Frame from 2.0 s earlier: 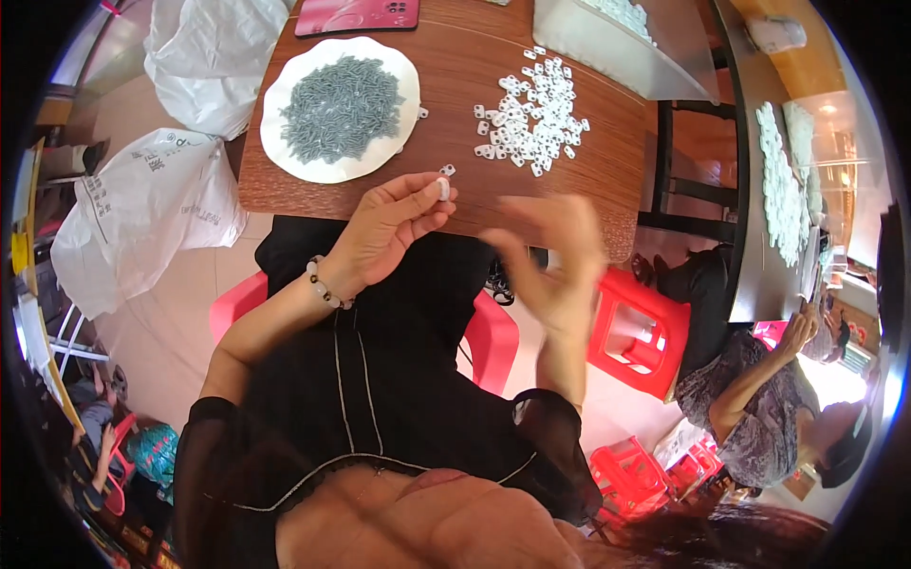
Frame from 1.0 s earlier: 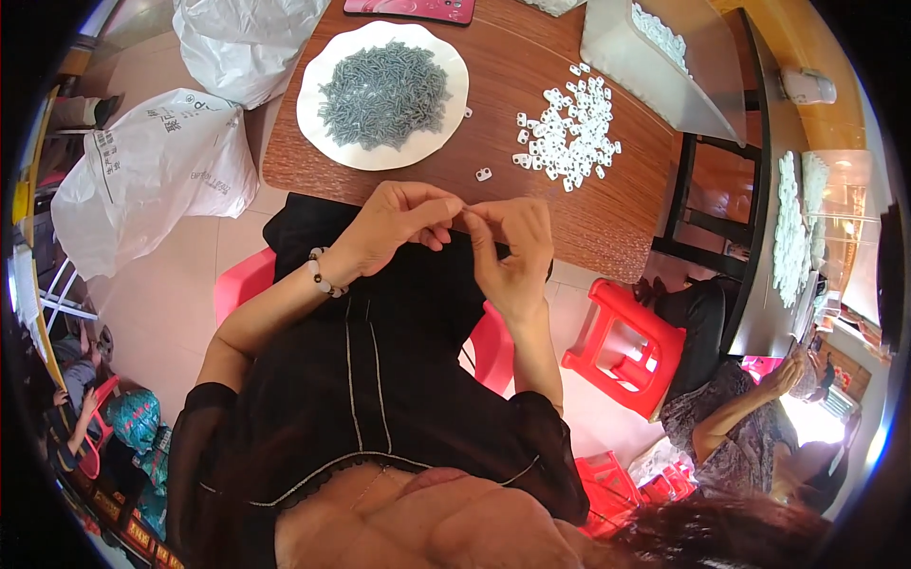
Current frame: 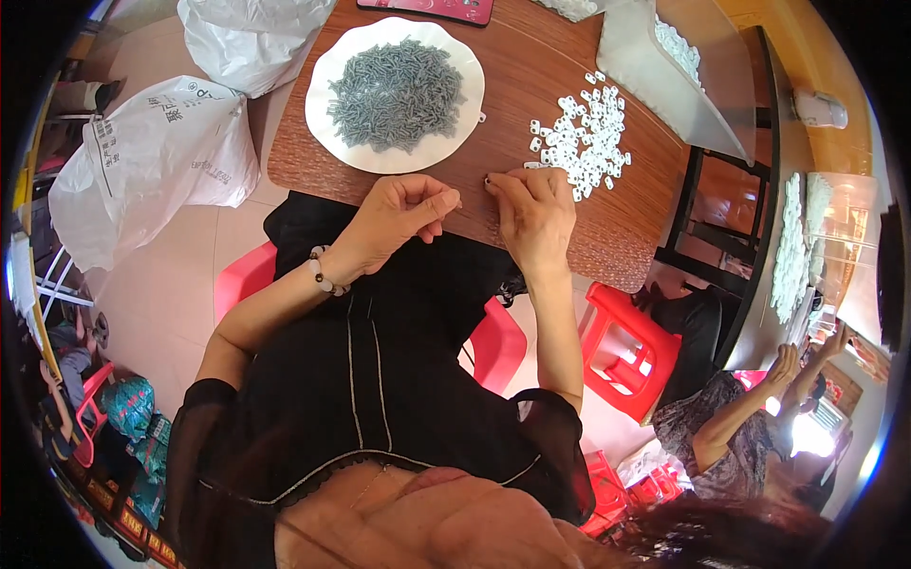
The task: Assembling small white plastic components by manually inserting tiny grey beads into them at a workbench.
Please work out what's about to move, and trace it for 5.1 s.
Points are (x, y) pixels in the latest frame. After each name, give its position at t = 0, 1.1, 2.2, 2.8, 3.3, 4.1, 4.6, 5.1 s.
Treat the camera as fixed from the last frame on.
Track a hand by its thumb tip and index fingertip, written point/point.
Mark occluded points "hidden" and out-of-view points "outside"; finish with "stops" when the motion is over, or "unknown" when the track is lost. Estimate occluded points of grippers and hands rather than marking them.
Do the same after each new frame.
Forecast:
small white plastic clip half: (490, 179) (478, 217) (489, 211) (486, 208) (483, 208) (495, 203) (489, 205) (498, 205)
tiny grey metal spring: (460, 205) hidden (477, 202) (478, 205) (477, 206) (481, 201) stops
left hand: (453, 196)/(455, 208) (469, 205)/(472, 216) (469, 197)/(474, 203) (473, 200)/(476, 206) (473, 203)/(474, 206) (467, 192)/(476, 201) (473, 202)/(474, 204) (462, 198)/(473, 198)
right hand: (501, 188)/(501, 180) (489, 213)/(485, 204) (495, 215)/(493, 220) (492, 214)/(492, 219) (488, 214)/(488, 219) (502, 207)/(497, 214) (496, 208)/(492, 216) (505, 208)/(498, 216)

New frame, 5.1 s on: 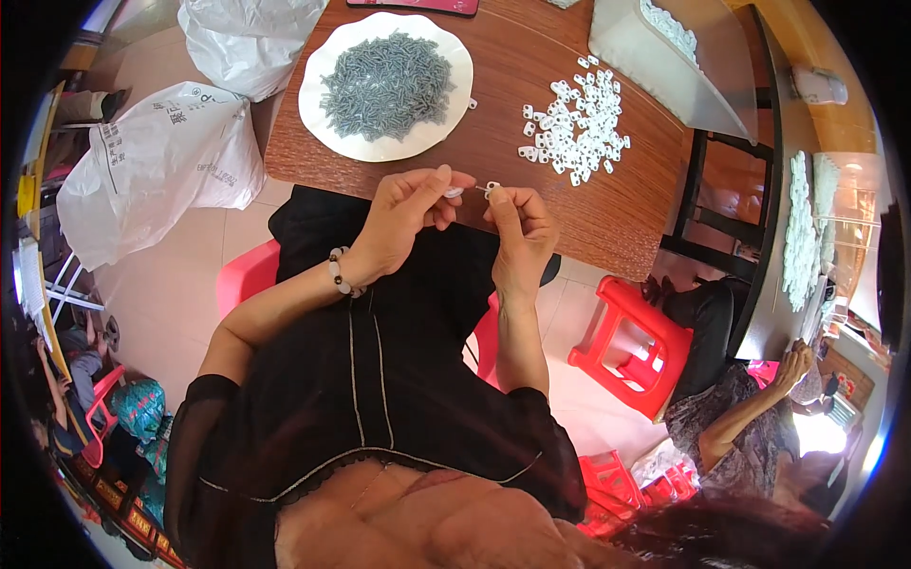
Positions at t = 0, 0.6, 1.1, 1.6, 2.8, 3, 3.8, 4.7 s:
small white plastic clip half: (453, 192) (457, 182) (460, 187) (461, 187) (460, 187) (460, 187) (468, 195) (465, 221)
small white plastic clip half: (492, 189) (487, 196) (483, 196) (485, 195) (483, 198) (482, 198) (475, 202) (475, 220)
right hand: (499, 192)/(493, 201) (494, 198)/(490, 201) (489, 198)/(488, 203) (491, 198)/(489, 203) (489, 202)/(490, 207) (488, 202)/(489, 206) (469, 211)/(478, 210) (455, 239)/(469, 204)

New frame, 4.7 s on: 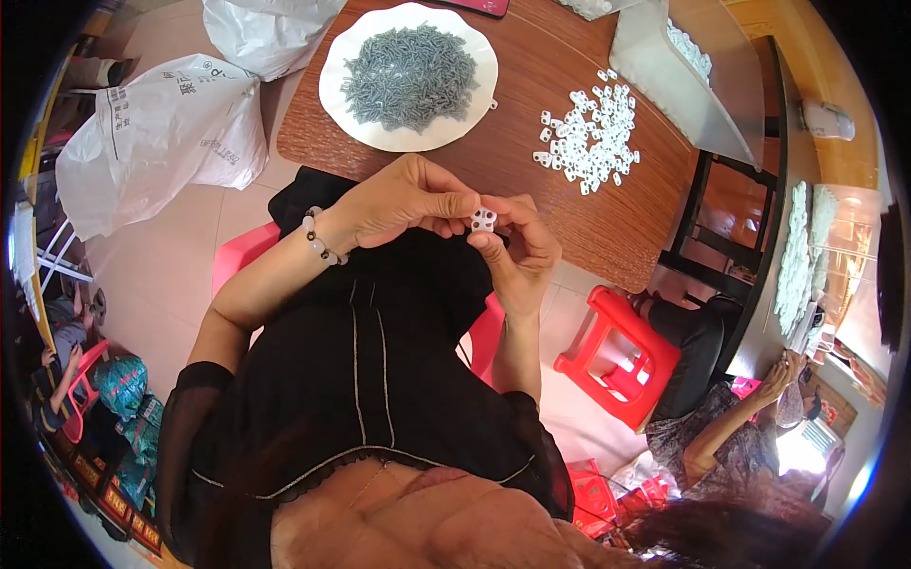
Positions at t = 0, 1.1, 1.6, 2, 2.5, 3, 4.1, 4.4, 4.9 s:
small white plastic clip half: (478, 219) (478, 225) (480, 228) (486, 230) (496, 221) (506, 196) (544, 189) (554, 188) (733, 72)
small white plastic clip half: (488, 219) (486, 222) (488, 224) (490, 229) (499, 224) (508, 201) (545, 193) (555, 193) (734, 76)
left hand: (470, 199)/(477, 211) (476, 214)/(470, 228) (481, 218)/(470, 231) (482, 223)/(471, 236) (486, 217)/(485, 229) (492, 186)/(494, 204) (538, 177)/(536, 191) (542, 176)/(539, 196) (450, 194)/(458, 210)
right hand: (466, 236)/(483, 203) (459, 238)/(472, 197) (461, 236)/(472, 194) (467, 236)/(472, 201) (480, 226)/(478, 198) (506, 212)/(499, 168) (536, 196)/(542, 167) (548, 194)/(554, 168) (727, 72)/(743, 65)

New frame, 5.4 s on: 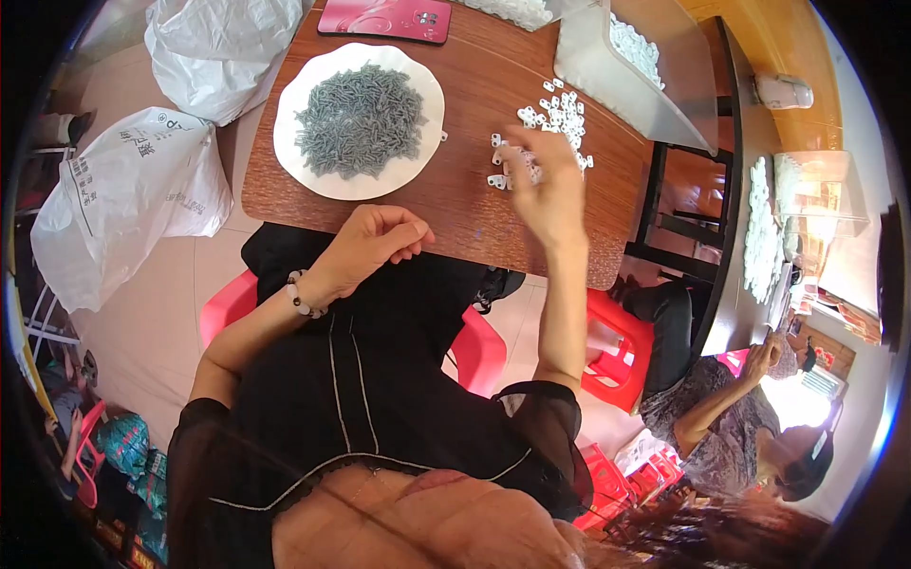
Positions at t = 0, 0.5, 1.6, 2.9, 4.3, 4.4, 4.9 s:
small white plastic clip half: (443, 137) (451, 147) (449, 202) (417, 147) hidden hidden (453, 228)
tiny grey metal spring: hidden hidden hidden (387, 120) (399, 162) (420, 181) hidden
left hand: (423, 226)/(427, 243) (423, 226)/(430, 242) (363, 132)/(359, 133) (382, 124)/(378, 117) (393, 152)/(390, 170) (416, 175)/(411, 188) (438, 210)/(445, 217)
right hand: (507, 152)/(515, 134) (460, 154)/(460, 142) (455, 206)/(454, 193) (421, 153)/(420, 138) (408, 174)/(414, 167) (427, 194)/(433, 191) (451, 229)/(454, 209)

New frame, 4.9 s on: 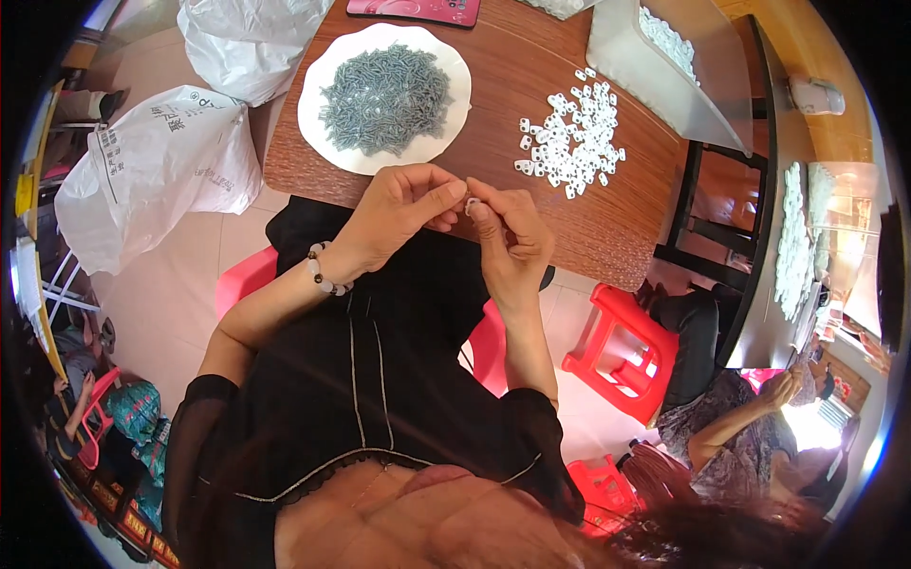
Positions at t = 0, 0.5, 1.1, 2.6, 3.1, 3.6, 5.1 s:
small white plastic clip half: (471, 206) (472, 207) (479, 214) (475, 208) (470, 211) (480, 208) (531, 199)
tiny grey metal spring: hidden hidden (468, 212) (466, 204) (464, 207) (474, 205) (525, 190)
left hand: (458, 188)/(466, 197) (464, 198)/(470, 203) (461, 208)/(460, 211) (455, 197)/(457, 205) (459, 207)/(461, 209) (467, 206)/(470, 204) (494, 200)/(501, 192)
right hand: (471, 209)/(475, 188) (478, 210)/(476, 206) (486, 217)/(488, 218) (483, 211)/(483, 214) (477, 213)/(479, 217) (488, 212)/(486, 216) (539, 204)/(530, 204)

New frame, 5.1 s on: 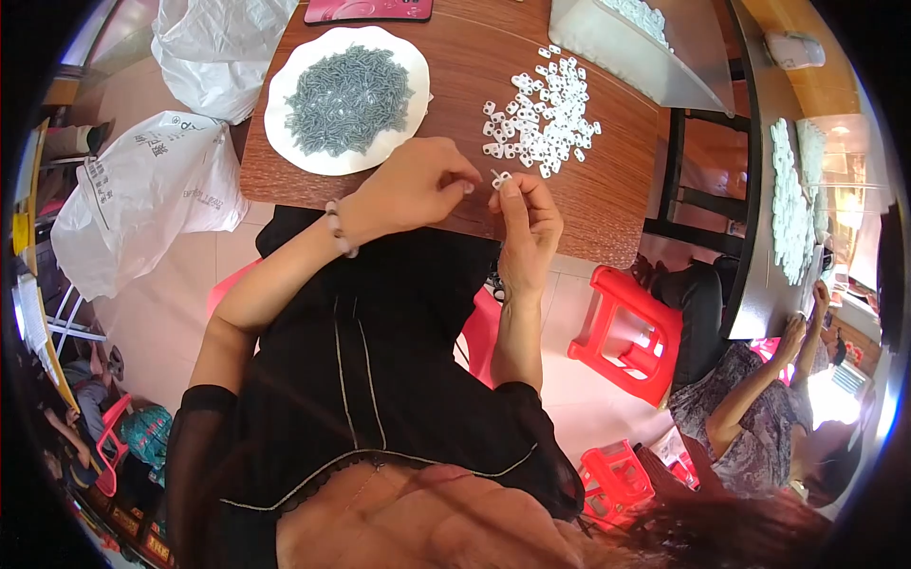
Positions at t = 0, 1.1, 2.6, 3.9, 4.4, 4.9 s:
small white plastic clip half: (501, 181) (521, 185) (451, 203) (467, 202) stops
small white plastic clip half: (468, 188) (487, 169) (453, 175) (441, 185) (444, 191) (445, 193)
tiny grey metal spring: (494, 172) (513, 176) (441, 197) (456, 195) stops
left hand: (465, 187)/(472, 178) (485, 177)/(477, 161) (453, 179)/(456, 172) (428, 178)/(442, 179) (435, 184)/(445, 183) (436, 189)/(444, 185)
right hand: (509, 185)/(501, 187) (528, 190)/(521, 193) (458, 209)/(463, 209) (476, 203)/(472, 211) stops

